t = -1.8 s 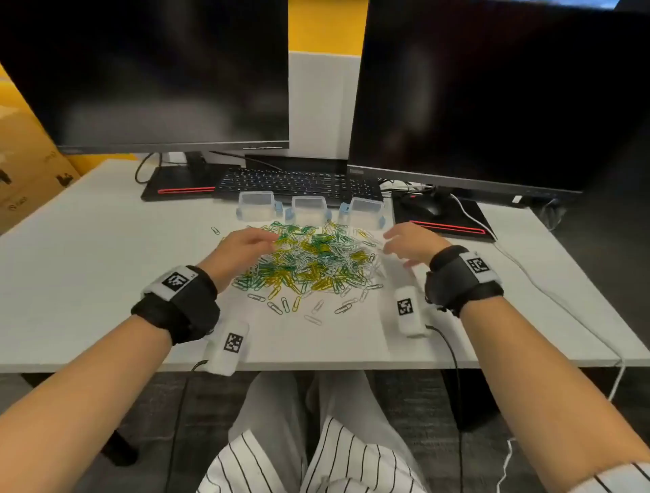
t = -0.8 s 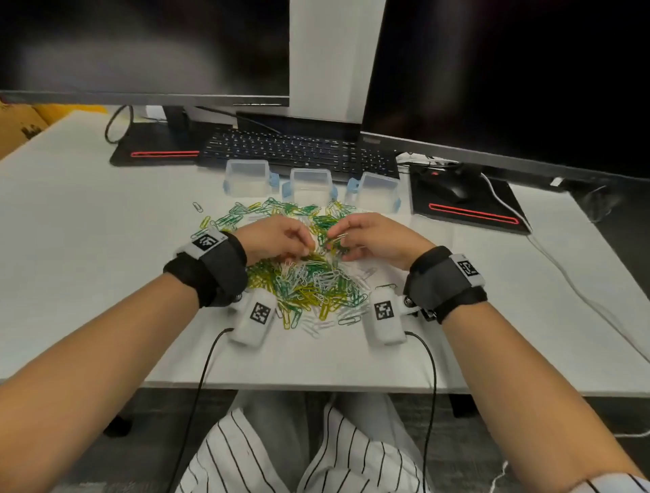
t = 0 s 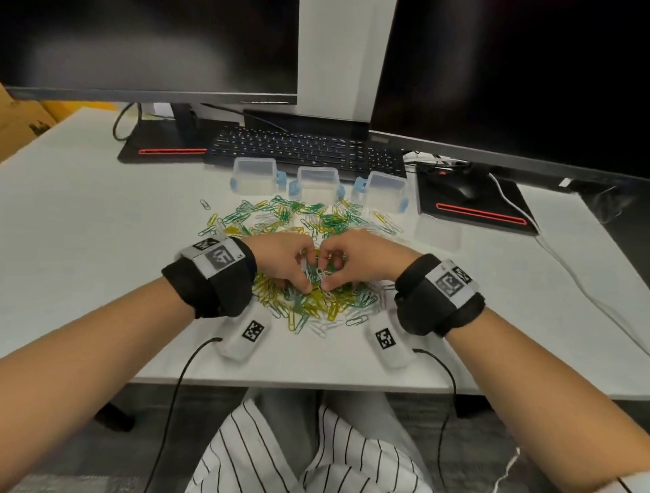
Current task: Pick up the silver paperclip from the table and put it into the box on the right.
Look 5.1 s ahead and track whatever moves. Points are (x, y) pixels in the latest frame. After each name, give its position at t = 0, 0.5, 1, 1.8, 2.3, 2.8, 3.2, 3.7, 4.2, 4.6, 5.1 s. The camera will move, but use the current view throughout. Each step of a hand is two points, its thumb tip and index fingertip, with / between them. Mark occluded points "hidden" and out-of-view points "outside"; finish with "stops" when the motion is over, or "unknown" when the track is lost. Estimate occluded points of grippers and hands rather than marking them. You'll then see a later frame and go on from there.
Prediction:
bunch of silver paperclips: (308, 268) (306, 243) (317, 245) (314, 232) (307, 234) (301, 236) (296, 237) (301, 248) (306, 258) (310, 266) (297, 247)
left hand: (313, 288)/(313, 264) (301, 238)/(314, 233) (313, 247)/(327, 230) (308, 231)/(321, 222) (312, 241)/(320, 222) (308, 221)/(315, 218) (305, 222)/(307, 227) (311, 274)/(295, 269) (314, 247)/(313, 253) (317, 228)/(336, 242) (312, 233)/(307, 238)
right hand: (322, 286)/(325, 270) (356, 231)/(338, 230) (327, 231)/(330, 239) (315, 220)/(330, 232) (340, 206)/(330, 213) (335, 258)/(360, 265) (359, 216)/(362, 221) (353, 268)/(358, 253) (357, 263)/(363, 256) (360, 235)/(365, 240) (375, 255)/(377, 243)

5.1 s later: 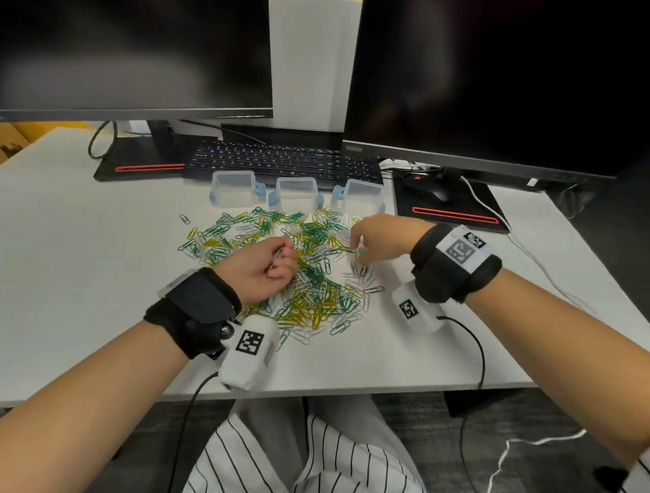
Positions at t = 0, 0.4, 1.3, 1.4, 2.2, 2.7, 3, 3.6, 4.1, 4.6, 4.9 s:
clear plastic box with blue latches: (363, 197) (363, 197) (357, 197) (358, 186) (415, 252) hidden hidden hidden hidden (459, 258) (459, 258)
bunch of silver paperclips: (277, 256) (280, 253) (267, 244) (264, 236) hidden hidden hidden hidden hidden hidden hidden
bunch of silver paperclips: hidden hidden hidden hidden hidden hidden hidden hidden hidden (306, 245) (319, 242)
left hand: (291, 242)/(286, 246) (296, 231)/(293, 239) (275, 227)/(281, 228) (270, 217)/(275, 216) (335, 235)/(336, 238) (335, 299)/(334, 265) (322, 297)/(320, 278) (309, 250)/(304, 234) (306, 277)/(297, 238) (291, 245)/(296, 243) (300, 245)/(306, 236)
right hand: (355, 260)/(356, 249) (350, 266)/(346, 266) (376, 197)/(375, 194) (377, 187)/(372, 187) (442, 256)/(437, 267) (369, 234)/(371, 214) (347, 224)/(361, 214) (320, 218)/(317, 201) (322, 264)/(308, 241) (318, 245)/(303, 234) (329, 248)/(311, 230)

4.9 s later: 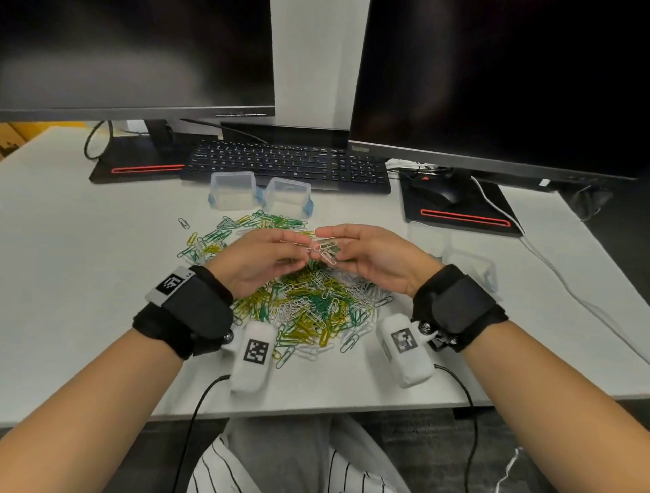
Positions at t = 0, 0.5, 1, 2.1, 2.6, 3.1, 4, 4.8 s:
bunch of silver paperclips: (325, 250) (318, 245) (306, 259) (292, 254) (313, 277) (335, 189) (469, 223) (478, 280)
left hand: (305, 253)/(311, 243) (302, 238)/(311, 230) (308, 246)/(317, 240) (303, 243)/(314, 249) (330, 269)/(336, 276) (337, 195)/(356, 184) (391, 144)/(410, 147) (458, 276)/(474, 247)
right hand: (335, 256)/(316, 237) (330, 241)/(323, 228) (332, 239)/(311, 225) (370, 281)/(347, 261) (353, 277)/(344, 272) (365, 225)/(364, 223) (473, 200)/(453, 193) (481, 261)/(472, 267)

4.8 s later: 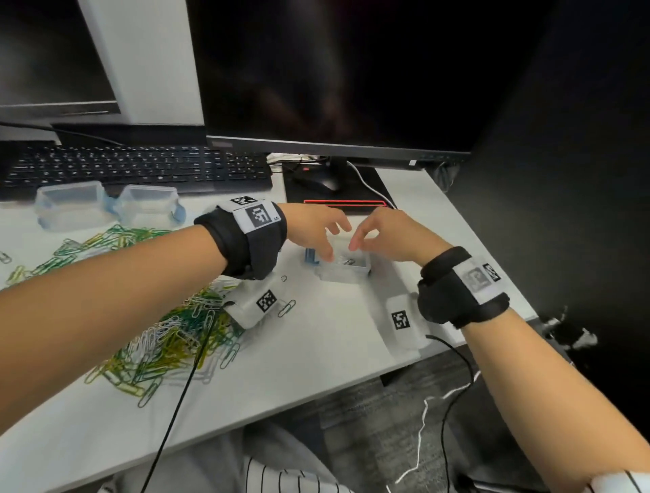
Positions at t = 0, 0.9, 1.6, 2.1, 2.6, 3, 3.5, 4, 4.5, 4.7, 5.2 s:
bunch of silver paperclips: hidden hidden hidden hidden (243, 294) (245, 268) (266, 229) (343, 222) hidden hidden hidden
left hand: (334, 262)/(348, 230) (338, 260)/(352, 235) (333, 257)/(341, 228) (234, 279)/(233, 258) (226, 310)/(225, 288) (215, 285)/(215, 276) (204, 248)/(220, 242) (205, 252)/(219, 243) (189, 262)/(200, 266) (222, 296)/(221, 279) (212, 307)/(211, 289)
right hand: (355, 243)/(348, 250) (355, 259)/(351, 258) (355, 240)/(353, 244) (238, 240)/(235, 240) (255, 313)/(233, 285) (245, 282)/(248, 276) (267, 213)/(251, 219) (334, 203)/(322, 216) (258, 332)/(244, 279) (244, 318)/(225, 277) (256, 289)/(249, 285)

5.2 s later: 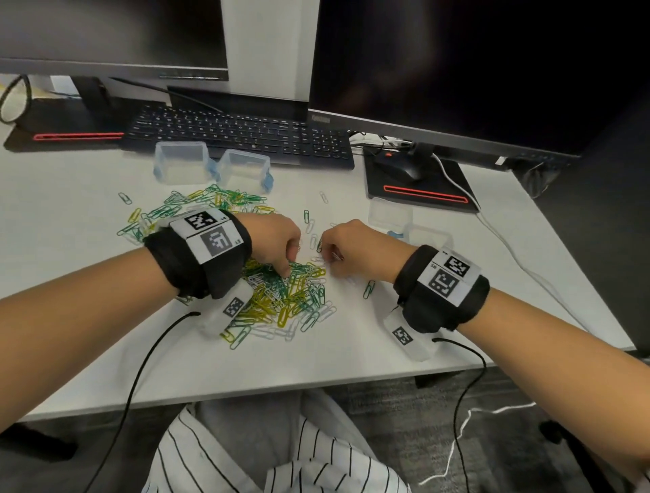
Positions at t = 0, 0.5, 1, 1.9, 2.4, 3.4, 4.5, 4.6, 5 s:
left hand: (294, 273)/(293, 257) (324, 245)/(323, 239) (322, 259)/(324, 255) (339, 270)/(331, 257) (316, 192)/(313, 209) (307, 235)/(300, 226) (288, 258)/(283, 249) (288, 257)/(282, 250) (285, 202)/(292, 198)
right hand: (334, 264)/(327, 259) (418, 206)/(417, 207) (362, 256)/(345, 252) (347, 232)/(358, 231) (349, 186)/(337, 187) (319, 199)/(337, 197) (313, 243)/(310, 232) (308, 245)/(310, 238) (323, 216)/(323, 210)

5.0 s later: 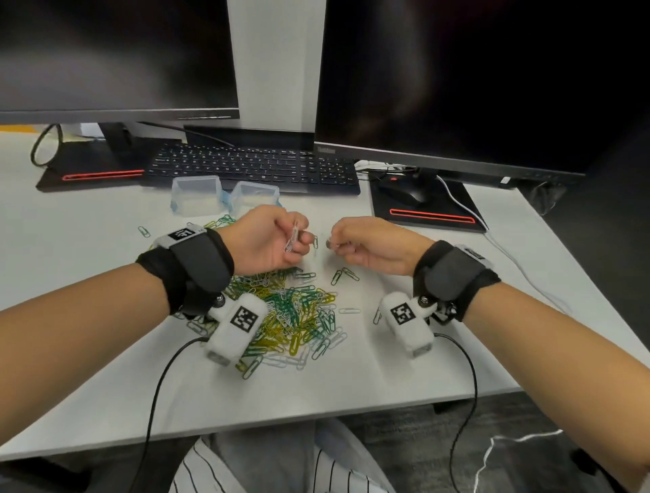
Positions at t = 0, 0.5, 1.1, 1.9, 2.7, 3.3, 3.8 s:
bunch of silver paperclips: (292, 238) (363, 260) (464, 243) hidden hidden hidden hidden
left hand: (294, 232)/(301, 228) (382, 205)/(391, 227) (365, 263)/(366, 266) (340, 289)/(333, 279) (328, 308)/(321, 298) (313, 255)/(311, 254) (331, 319)/(319, 312)
right hand: (331, 243)/(331, 238) (356, 235)/(350, 228) (460, 218)/(448, 222) (365, 269)/(349, 270) (350, 269)/(362, 280) (339, 273)/(336, 282) (343, 287)/(349, 292)

